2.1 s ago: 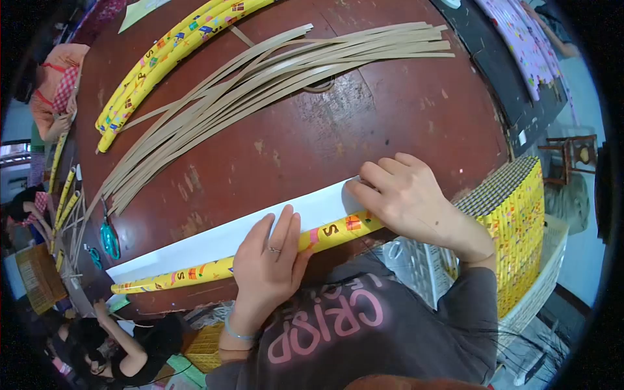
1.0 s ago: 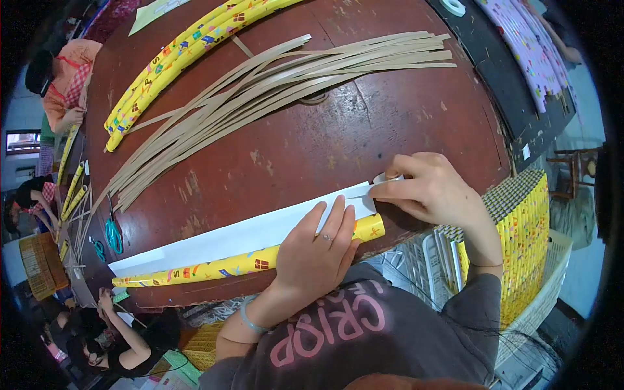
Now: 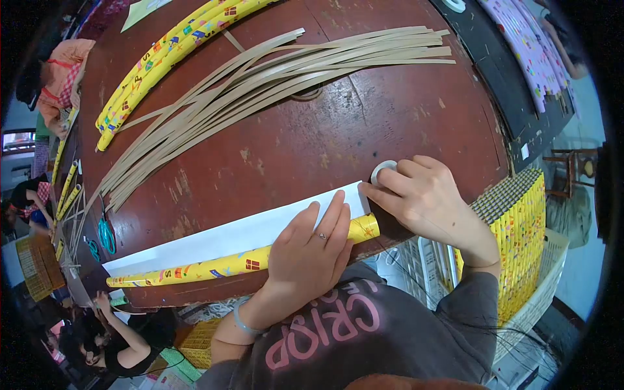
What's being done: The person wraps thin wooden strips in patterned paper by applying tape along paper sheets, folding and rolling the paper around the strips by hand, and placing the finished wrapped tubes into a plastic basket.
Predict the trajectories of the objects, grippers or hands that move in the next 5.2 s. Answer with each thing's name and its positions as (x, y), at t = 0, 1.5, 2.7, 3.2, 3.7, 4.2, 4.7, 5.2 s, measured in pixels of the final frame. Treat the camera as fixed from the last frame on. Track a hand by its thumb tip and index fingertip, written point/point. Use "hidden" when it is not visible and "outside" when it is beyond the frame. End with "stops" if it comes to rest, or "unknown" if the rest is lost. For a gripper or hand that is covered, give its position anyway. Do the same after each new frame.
yellow patterned paper roll: (240, 258) (253, 269) (227, 272) (199, 271) (176, 269) (252, 236) (202, 270) (181, 279)
white tape roll: (384, 173) (389, 176) (470, 136) (477, 112) stops
left hand: (346, 239)/(344, 208) (361, 196)/(357, 188) (362, 192)/(363, 185) (361, 186)/(362, 181) (340, 243)/(339, 220) (180, 283)/(162, 272) (180, 285)/(161, 273) (141, 281)/(130, 280)
right hand: (388, 205)/(370, 185) (385, 198)/(390, 193) (469, 152)/(482, 141) (383, 252)/(389, 232) (370, 227)/(365, 214) (488, 156)/(482, 138) (154, 253)/(144, 245) (143, 266)/(143, 258)

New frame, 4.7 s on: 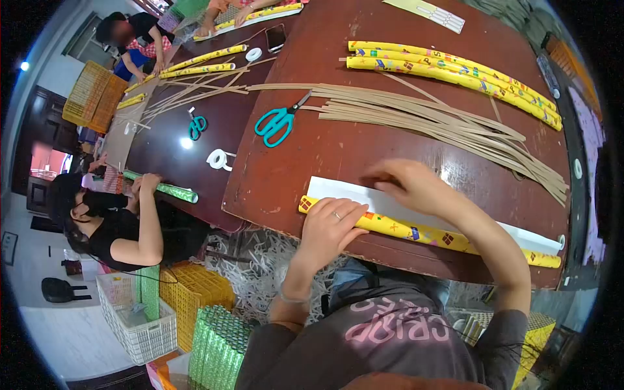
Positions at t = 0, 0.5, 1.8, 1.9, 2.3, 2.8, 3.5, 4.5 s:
yellow patterned paper roll: (429, 232) (404, 227) (394, 228) (395, 229) (414, 227) (433, 230) (464, 244) (464, 239)
white tape backing strip: hidden hidden hidden hidden (323, 174) (475, 174) (556, 242) (514, 301)
left hand: (364, 232)/(364, 208) (317, 198)/(308, 186) (307, 195)/(305, 189) (308, 194)/(306, 190) (323, 200)/(314, 186) (370, 232)/(367, 210) (357, 227)/(358, 209) (355, 223)/(356, 205)
right hand: (381, 187)/(373, 172) (322, 186)/(324, 179) (315, 188)/(317, 185) (316, 187)/(318, 184) (333, 170)/(334, 167) (521, 145)/(518, 142) (574, 240)/(587, 223) (518, 309)/(522, 309)

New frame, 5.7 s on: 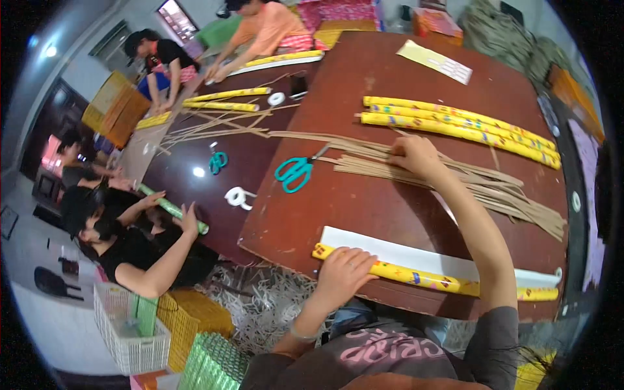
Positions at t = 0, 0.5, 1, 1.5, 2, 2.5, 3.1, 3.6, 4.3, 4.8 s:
yellow patterned paper roll: (439, 278) (422, 277) (440, 279) (445, 278) (442, 278) (433, 279) (418, 275) stops
thin tan wooden strip: hidden hidden hidden (584, 190) (535, 216) (428, 248) (416, 253) (409, 253) stops
left hand: (374, 276)/(375, 257) (374, 278)/(374, 256) (375, 278)/(374, 257) (376, 278)/(375, 260) (375, 275)/(376, 257) (374, 278)/(374, 258) (365, 275)/(354, 251) (367, 274)/(347, 249) stops
right hand: (392, 160)/(397, 152) (391, 153)/(394, 149) (422, 78)/(421, 79) unknown

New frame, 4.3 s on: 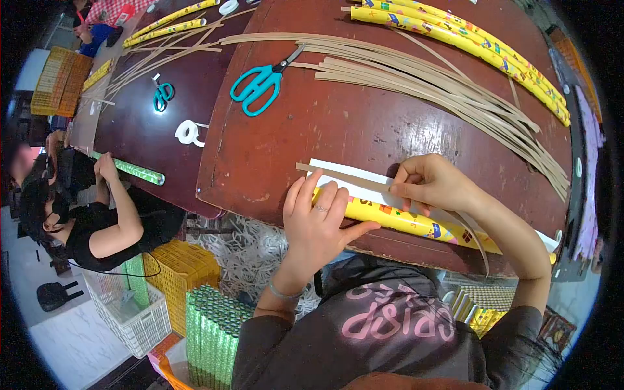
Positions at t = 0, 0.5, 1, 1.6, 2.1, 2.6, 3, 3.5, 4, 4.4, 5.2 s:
yellow patterned paper roll: (434, 228) (435, 227) (441, 227) (451, 233) (449, 234) (446, 236) (446, 235) (445, 234) (448, 233) (483, 237) (506, 242)
thin tan wooden strip: (429, 201) (425, 201) (421, 207) (412, 224) (407, 217) (406, 217) (404, 215) (392, 208) (388, 205) (404, 205) (419, 206)
left hand: (372, 224)/(342, 192) (373, 224)/(342, 192) (373, 224)/(341, 186) (356, 224)/(342, 184) (362, 221)/(334, 182) (358, 221)/(333, 182) (360, 221)/(334, 182) (348, 223)/(334, 190) (374, 226)/(377, 194) (479, 251)/(480, 219) (505, 256)/(516, 234)
right hand: (393, 191)/(397, 196) (394, 190)/(398, 196) (429, 201)/(430, 200) (521, 241)/(520, 241) (521, 230)/(521, 233) (520, 230)/(521, 231) (521, 230)/(525, 229) (518, 228)/(523, 227) (516, 226)/(522, 227) (517, 227)/(522, 229) (536, 236)/(537, 233)

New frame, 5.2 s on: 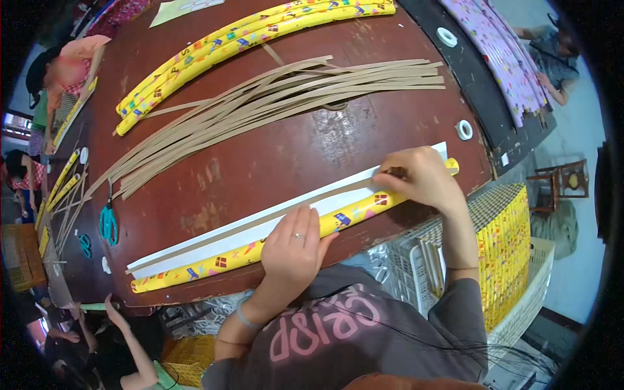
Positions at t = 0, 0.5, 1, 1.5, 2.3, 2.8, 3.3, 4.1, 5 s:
yellow patterned paper roll: (307, 226) (331, 219) (339, 218) (339, 218) (326, 221) (319, 220) (274, 241) (247, 248) (289, 230)
thin tan wooden strip: (297, 206) (315, 209) (316, 215) (317, 214) (297, 226) stops
left hand: (331, 237)/(314, 211) (328, 237)/(313, 214) (326, 236)/(311, 214) (325, 238)/(314, 213) (328, 239)/(314, 215) (329, 237)/(314, 217) (328, 243)/(314, 216) (214, 273)/(197, 256) (203, 269)/(189, 254)
right hand: (381, 177)/(385, 171) (444, 152)/(448, 154) (444, 151)/(447, 153) (443, 150)/(447, 153) (441, 251)/(437, 246) (388, 254)/(388, 229) (393, 215)/(392, 194) (426, 193)/(419, 169) (468, 153)/(468, 129)

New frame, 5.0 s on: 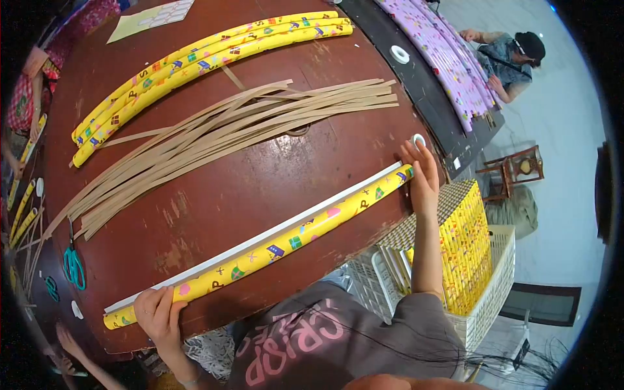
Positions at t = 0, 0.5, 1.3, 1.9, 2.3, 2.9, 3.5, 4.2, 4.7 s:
yellow patterned paper roll: (268, 252) (233, 266) (211, 275) (230, 264) (248, 255) (241, 255) (242, 256) (245, 263) (244, 266)
left hand: (184, 304)/(168, 290) (142, 307)/(139, 301) (123, 309)/(86, 311) (108, 318)/(89, 308) (108, 317)/(90, 306) (107, 314)/(91, 307) (120, 309)/(116, 296) (187, 296)/(185, 282) (189, 299)/(188, 283)
right hand: (418, 161)/(416, 140) (409, 163)/(415, 137) (419, 155)/(413, 138) (406, 159)/(414, 135) (406, 161)/(412, 135) (412, 154)/(414, 135) (412, 154)/(414, 136) (384, 183)/(390, 162) (307, 248)/(303, 226)

